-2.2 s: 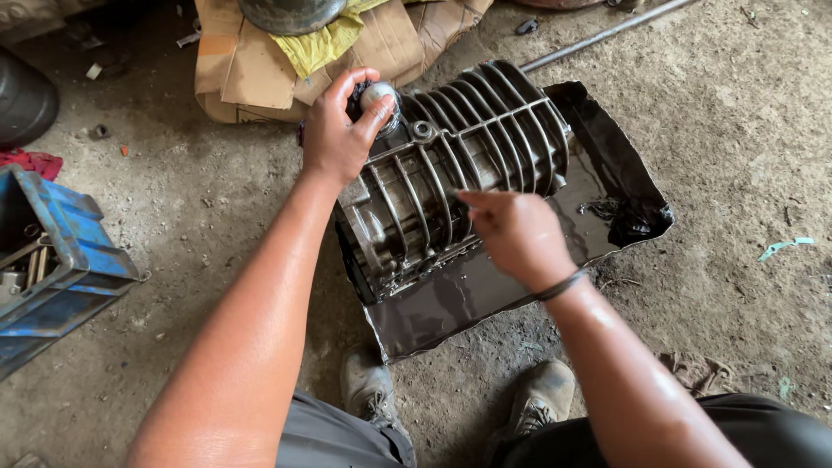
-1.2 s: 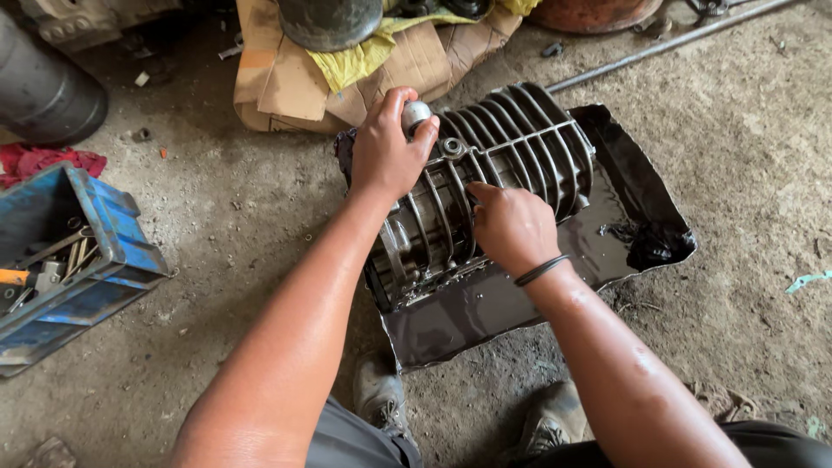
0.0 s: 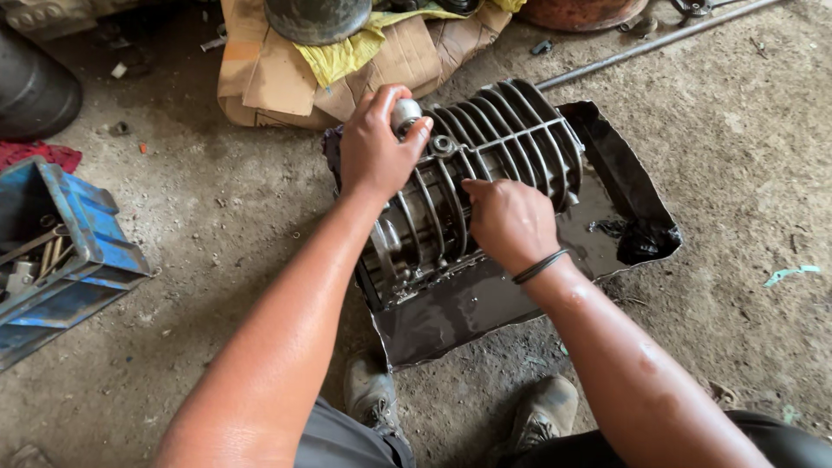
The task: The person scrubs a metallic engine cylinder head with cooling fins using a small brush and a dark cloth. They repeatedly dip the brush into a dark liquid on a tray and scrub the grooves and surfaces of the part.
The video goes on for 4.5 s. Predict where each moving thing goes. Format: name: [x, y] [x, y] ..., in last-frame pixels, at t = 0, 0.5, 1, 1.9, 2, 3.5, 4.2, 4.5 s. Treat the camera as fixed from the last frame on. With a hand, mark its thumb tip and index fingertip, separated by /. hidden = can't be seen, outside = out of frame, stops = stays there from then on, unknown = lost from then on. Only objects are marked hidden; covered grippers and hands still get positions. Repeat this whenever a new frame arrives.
right hand: [481, 199]/[464, 185] [481, 217]/[471, 200] [476, 213]/[471, 204] [484, 216]/[471, 200] [478, 208]/[469, 194] [479, 209]/[471, 195] [475, 199]/[465, 184] [479, 202]/[471, 197]

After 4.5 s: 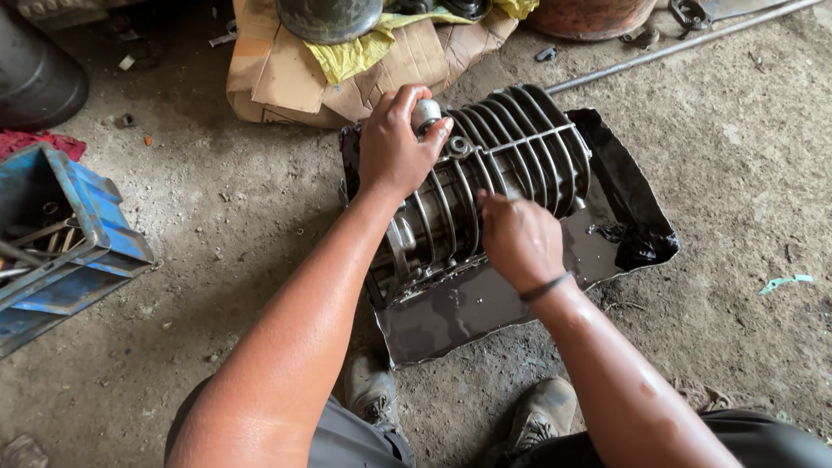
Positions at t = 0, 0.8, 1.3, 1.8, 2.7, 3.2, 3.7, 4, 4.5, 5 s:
finned metal engine housing: [477, 186] [473, 189] [473, 188] [476, 187] [479, 187] [477, 187] [476, 183] [481, 188] [386, 189] [422, 184]
thin metal scraper blade: hidden hidden hidden hidden [604, 199] [542, 158] [446, 94] hidden hidden hidden
dark purple cleaning cloth: [350, 142] [350, 142] [350, 142] [350, 142] [350, 142] hidden hidden hidden hidden [393, 130]
left hand: [445, 123]/[424, 99] [445, 123]/[424, 98] [443, 122]/[423, 97] [444, 123]/[423, 97] [440, 118]/[421, 96] [398, 95]/[402, 89] [396, 98]/[405, 101] [402, 99]/[408, 102] [404, 86]/[411, 92] unknown
right hand: [489, 202]/[481, 197] [496, 176]/[481, 176] [471, 193]/[467, 175] [477, 192]/[478, 174] [595, 216]/[595, 215] [553, 269]/[550, 269] [450, 118]/[444, 122] [392, 126]/[399, 112] [424, 163]/[423, 147] [419, 167]/[418, 150]

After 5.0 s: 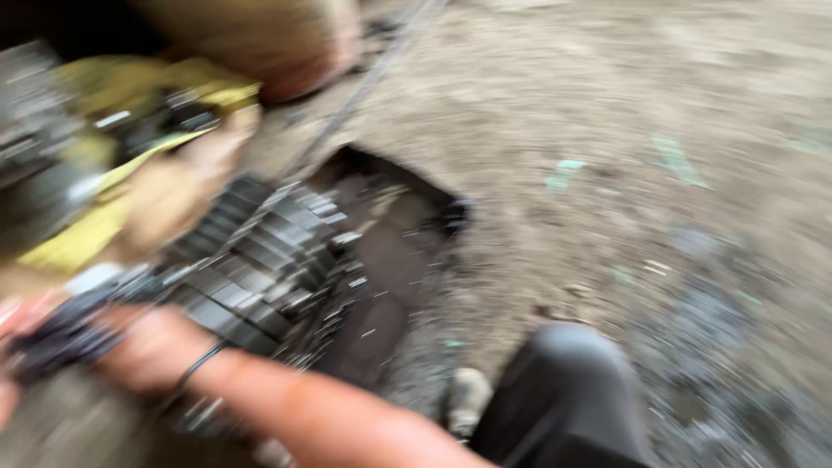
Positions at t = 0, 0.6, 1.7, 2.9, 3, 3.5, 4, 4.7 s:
finned metal engine housing: [154, 351] [198, 314] [180, 306] [171, 332] [170, 336] [173, 331] stops
dark purple cleaning cloth: [71, 335] [269, 302] [338, 352] [133, 342] [152, 346] [138, 351] [160, 354] [139, 341]
right hand: [125, 347]/[114, 333] [275, 283]/[258, 289] [348, 371]/[337, 360] [144, 373]/[150, 347] [163, 379]/[169, 355] [155, 348]/[144, 333] [186, 350]/[168, 340] [166, 352]/[143, 339]

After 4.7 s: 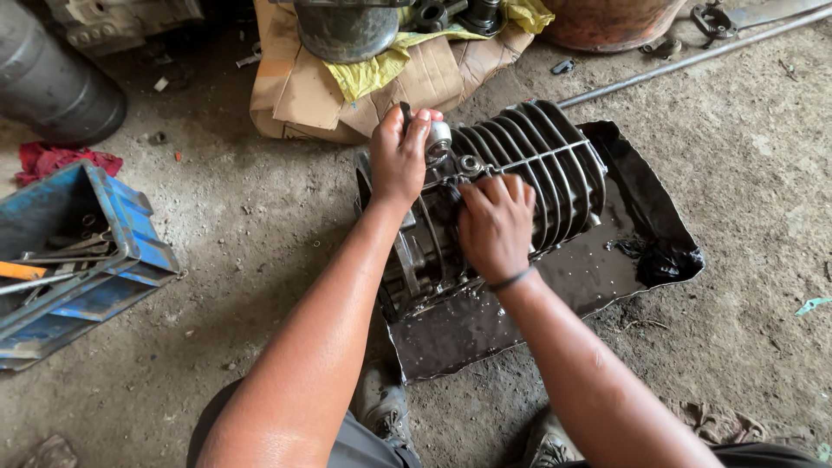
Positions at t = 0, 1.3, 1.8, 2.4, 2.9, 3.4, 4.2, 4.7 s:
dark purple cleaning cloth: [456, 190] [476, 251] [451, 194] [445, 197] [444, 191] [444, 195] [454, 195] [470, 245]
right hand: [468, 213]/[463, 191] [482, 254]/[478, 241] [462, 208]/[451, 182] [467, 205]/[459, 183] [462, 202]/[460, 181] [439, 195]/[457, 189] [464, 210]/[467, 194] [478, 255]/[481, 245]

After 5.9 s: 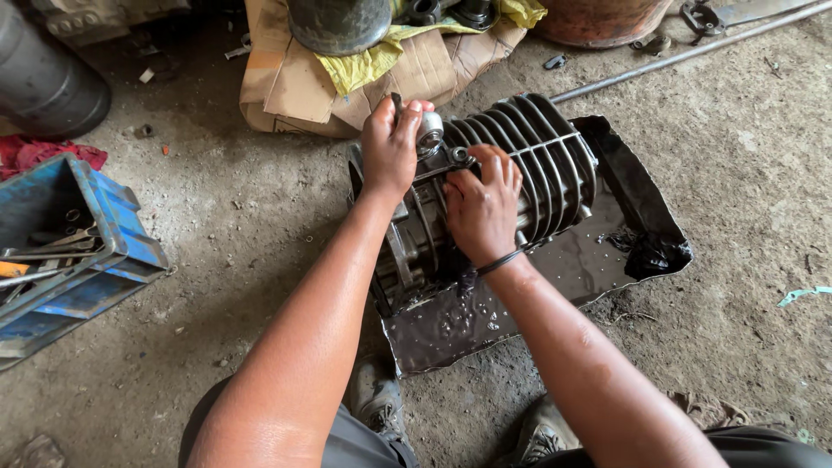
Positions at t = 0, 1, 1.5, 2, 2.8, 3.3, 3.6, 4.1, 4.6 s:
dark purple cleaning cloth: [459, 266] [458, 283] [468, 248] [467, 253] [466, 219] [425, 205] [449, 230] [443, 223] [458, 300]
right hand: [451, 189]/[453, 180] [466, 218]/[464, 215] [470, 222]/[471, 223] [476, 251]/[478, 255] [471, 228]/[462, 208] [434, 199]/[449, 182] [446, 239]/[461, 210] [438, 224]/[452, 195] [518, 270]/[520, 281]

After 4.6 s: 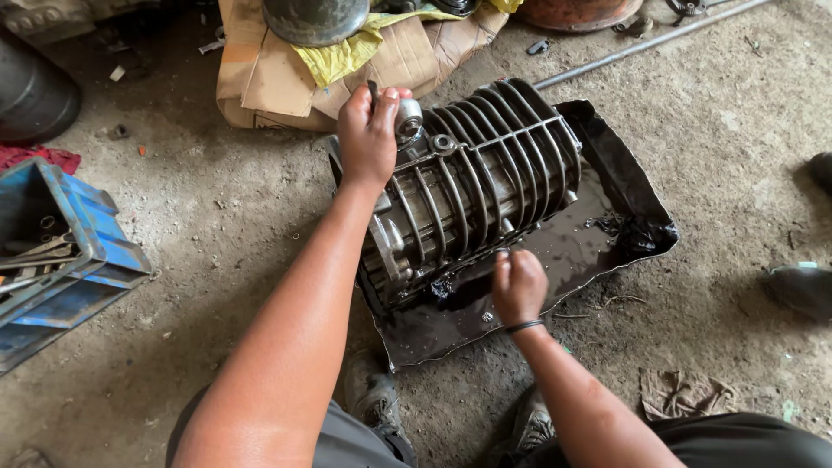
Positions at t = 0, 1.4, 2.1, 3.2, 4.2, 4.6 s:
dark purple cleaning cloth: [445, 289] [454, 280] [400, 163] [402, 176] [423, 201] [412, 180]
right hand: [502, 255]/[506, 266] [464, 287]/[466, 281] [393, 197]/[398, 173] [403, 180]/[408, 167] [418, 215]/[416, 195] [413, 197]/[409, 178]

